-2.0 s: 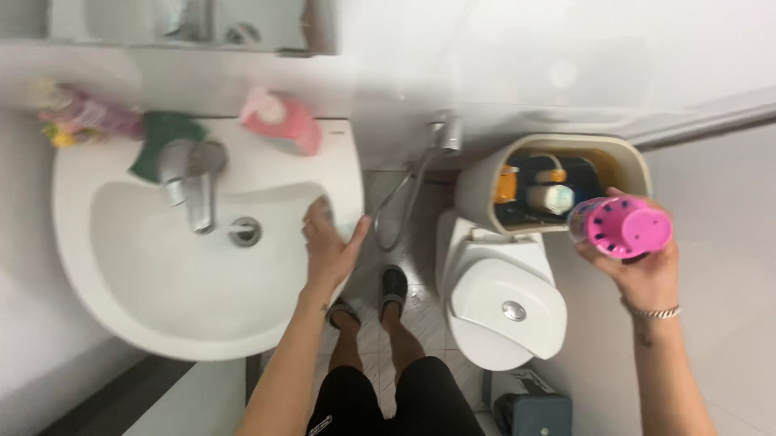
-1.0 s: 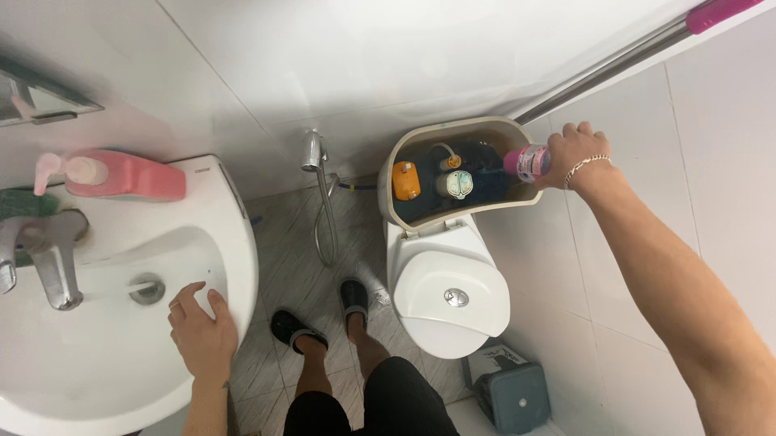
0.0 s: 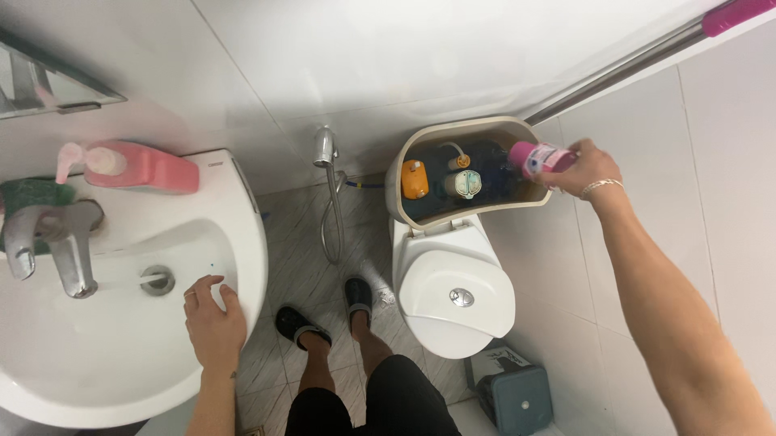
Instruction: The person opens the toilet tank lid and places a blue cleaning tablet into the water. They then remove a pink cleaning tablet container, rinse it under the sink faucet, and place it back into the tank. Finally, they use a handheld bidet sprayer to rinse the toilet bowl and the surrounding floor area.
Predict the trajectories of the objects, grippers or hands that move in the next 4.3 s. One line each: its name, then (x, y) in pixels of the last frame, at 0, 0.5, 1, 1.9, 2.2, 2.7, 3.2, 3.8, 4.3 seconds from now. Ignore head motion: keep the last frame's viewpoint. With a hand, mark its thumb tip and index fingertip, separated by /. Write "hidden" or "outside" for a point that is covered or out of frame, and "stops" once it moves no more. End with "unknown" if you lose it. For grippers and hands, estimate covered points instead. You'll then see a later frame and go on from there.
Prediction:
pink-capped toilet cleaner bottle: (542, 161) (533, 173) (537, 150) (545, 168) (540, 165) (532, 162) (539, 164) (510, 171) (228, 265)
left hand: (224, 297)/(221, 285) (226, 298)/(227, 285) (226, 296)/(228, 285) (226, 295)/(227, 284) (224, 296)/(228, 285) (226, 295)/(232, 286) (225, 294)/(234, 287) (230, 291)/(231, 285) (175, 297)/(169, 286)
right hand: (537, 184)/(572, 160) (543, 170)/(543, 193) (523, 172)/(568, 144) (542, 180)/(547, 180) (528, 193)/(549, 174) (525, 185)/(561, 175) (531, 167)/(574, 183) (487, 197)/(511, 173) (231, 306)/(209, 251)

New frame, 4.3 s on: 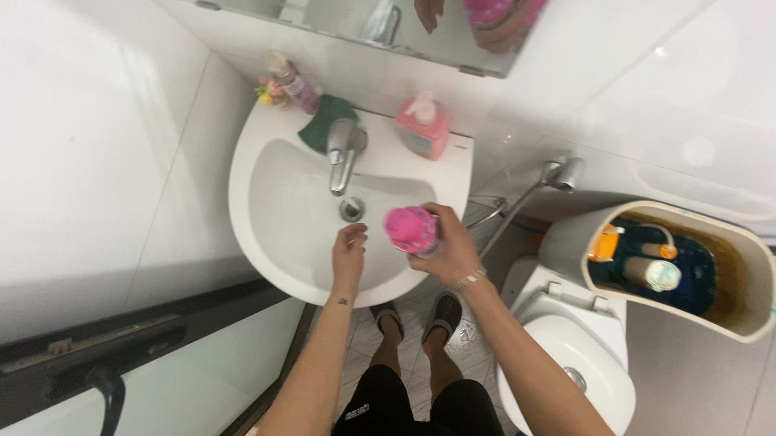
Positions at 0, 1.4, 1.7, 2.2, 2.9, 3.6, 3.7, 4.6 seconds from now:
pink-capped toilet cleaner bottle: (413, 230) (323, 200) (316, 204) (333, 209) stops
white toilet tank lid with chrome button: (580, 375) (580, 375) (580, 375) (555, 372) (557, 388) (692, 295) (693, 283) (683, 265)
left hand: (366, 232)/(364, 221) (361, 187)/(367, 192) (346, 183)/(357, 185) (513, 315)/(514, 307) (516, 352)/(511, 333) (615, 278)/(582, 254) (615, 267)/(584, 245) (606, 248)/(584, 226)
right hand: (412, 263)/(423, 212) (387, 208)/(382, 238) (473, 295)/(449, 315) (619, 421)/(628, 430) (609, 430)/(615, 427) outside outside (760, 298)/(771, 300)

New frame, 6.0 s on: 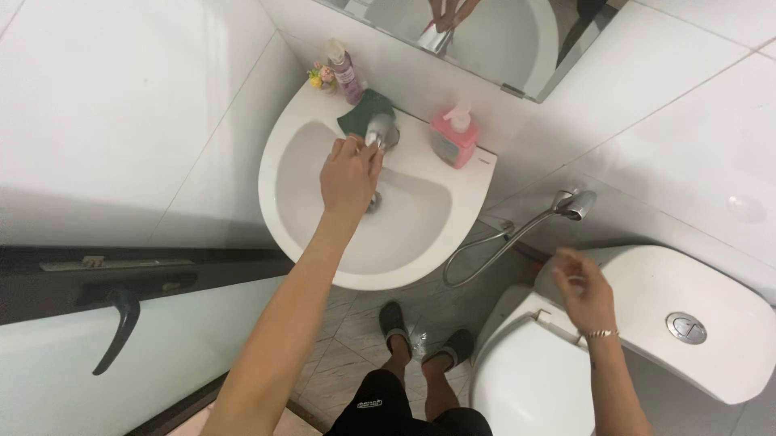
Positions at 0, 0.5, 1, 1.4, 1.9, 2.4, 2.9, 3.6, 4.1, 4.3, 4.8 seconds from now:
pink-capped toilet cleaner bottle: (354, 195) (354, 195) (354, 195) (353, 196) (251, 289) (301, 364) (317, 344) (340, 342) (385, 331) (396, 324) (399, 316)
chrome bidet sprayer with hose: (574, 206) (584, 204) (585, 223) (477, 381) (556, 322) (525, 401) outside outside outside outside outside
left hand: (386, 155)/(381, 149) (371, 150)/(372, 133) (356, 195)/(333, 164) (370, 206)/(354, 187) (230, 311)/(231, 281) (285, 373)/(288, 356) (299, 349)/(303, 332) (325, 347)/(335, 331) (369, 319)/(395, 324) (380, 315)/(409, 315) (386, 305)/(408, 311)
right hand: (556, 276)/(563, 256) (559, 217)/(589, 207) (558, 232)/(582, 214) (507, 410)/(470, 402) (581, 314)/(552, 342) (553, 393)/(524, 399) outside outside outside outside outside

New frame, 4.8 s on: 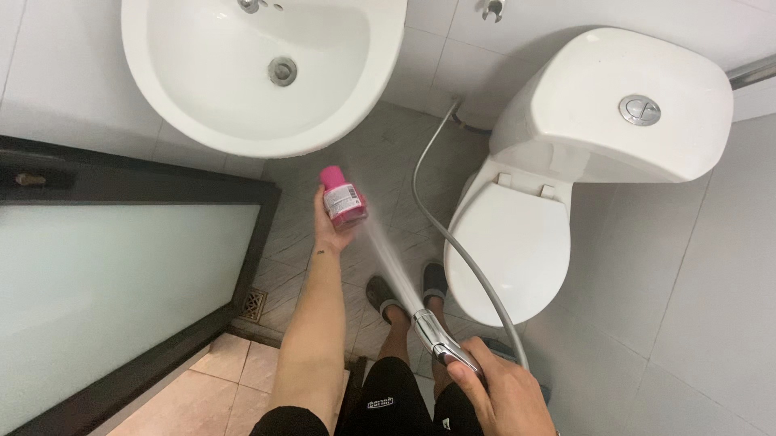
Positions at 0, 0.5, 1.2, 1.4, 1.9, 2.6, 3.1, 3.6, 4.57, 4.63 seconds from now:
pink-capped toilet cleaner bottle: (342, 199) (347, 208) (306, 263) (303, 270) (324, 255) (321, 272) (315, 280) (340, 271) (304, 343) (305, 354)
chrome bidet sprayer with hose: (444, 343) (450, 322) (647, 359) outside outside (735, 322) (691, 319) (641, 408) (770, 228) (769, 215)
left hand: (323, 186)/(350, 190) (329, 195)/(361, 201) (312, 262)/(314, 260) (312, 264)/(312, 264) (333, 252)/(331, 246) (338, 269)/(330, 261) (331, 280)/(320, 269) (354, 272)/(346, 262) (324, 340)/(313, 331) (324, 350)/(310, 340)
right hand: (454, 371)/(460, 369) (469, 345)/(467, 370) (667, 379)/(615, 388) outside outside (746, 322)/(711, 357) (695, 318)/(679, 354) (637, 416)/(619, 432) outside/(742, 239) outside/(744, 229)

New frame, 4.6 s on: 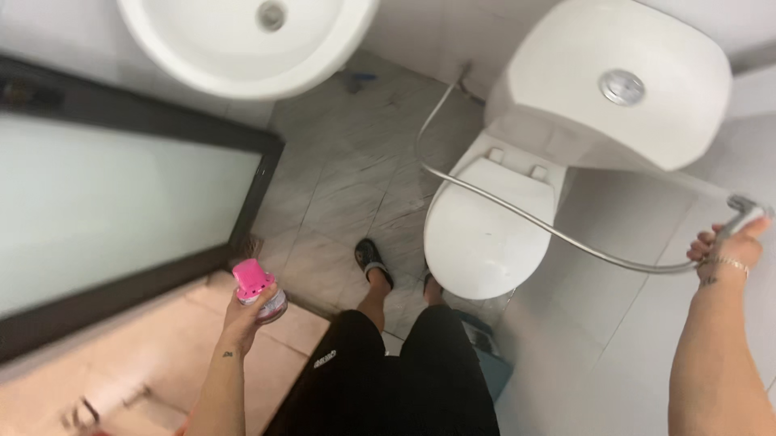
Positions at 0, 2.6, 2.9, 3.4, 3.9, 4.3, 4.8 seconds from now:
pink-capped toilet cleaner bottle: (259, 291) (347, 177) (312, 241) (273, 359) (283, 396) (283, 413) (292, 413)
chrome bidet sprayer with hose: (744, 216) (527, 226) (488, 147) (454, 160) (401, 322) (398, 337) (398, 311)
left hand: (277, 289)/(268, 280) (356, 190)/(343, 176) (330, 252)/(300, 226) (298, 362)/(248, 358) (306, 395)/(273, 396) (309, 399)/(274, 415) (318, 400)/(284, 410)
right hand: outside/(717, 228) (524, 236)/(498, 238) (494, 156)/(473, 176) (460, 152)/(457, 184) (396, 332)/(420, 327) (399, 349)/(423, 334) (404, 322)/(421, 309)

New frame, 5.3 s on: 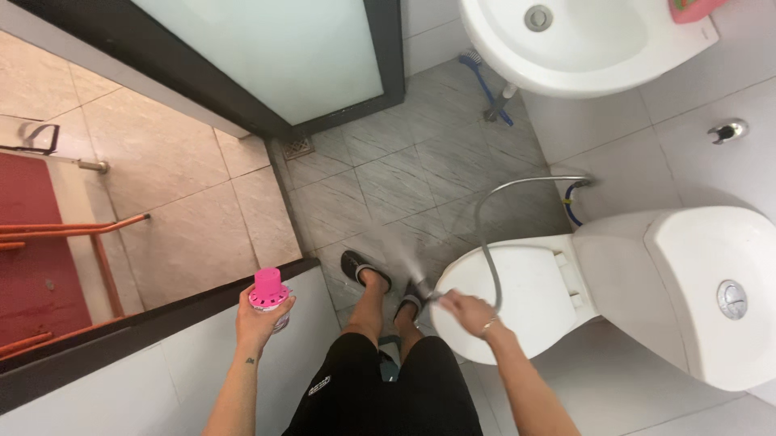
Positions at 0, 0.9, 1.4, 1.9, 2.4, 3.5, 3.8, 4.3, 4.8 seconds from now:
pink-capped toilet cleaner bottle: (269, 294) (262, 295) (262, 299) (263, 297) (299, 264) (332, 245) (329, 255) (330, 255) (323, 260)
chrome bidet sprayer with hose: (430, 294) (637, 219) (643, 195) (603, 221) outside outside outside outside outside
left hand: (303, 306)/(260, 288) (286, 307)/(251, 293) (287, 311)/(253, 297) (287, 309)/(252, 294) (317, 289)/(288, 255) (338, 276)/(328, 234) (334, 285)/(325, 243) (336, 286)/(326, 243) (331, 292)/(322, 251)
right hand: (437, 307)/(443, 313) (664, 221)/(615, 235) (673, 197)/(617, 210) (625, 224)/(583, 245) outside outside outside outside outside

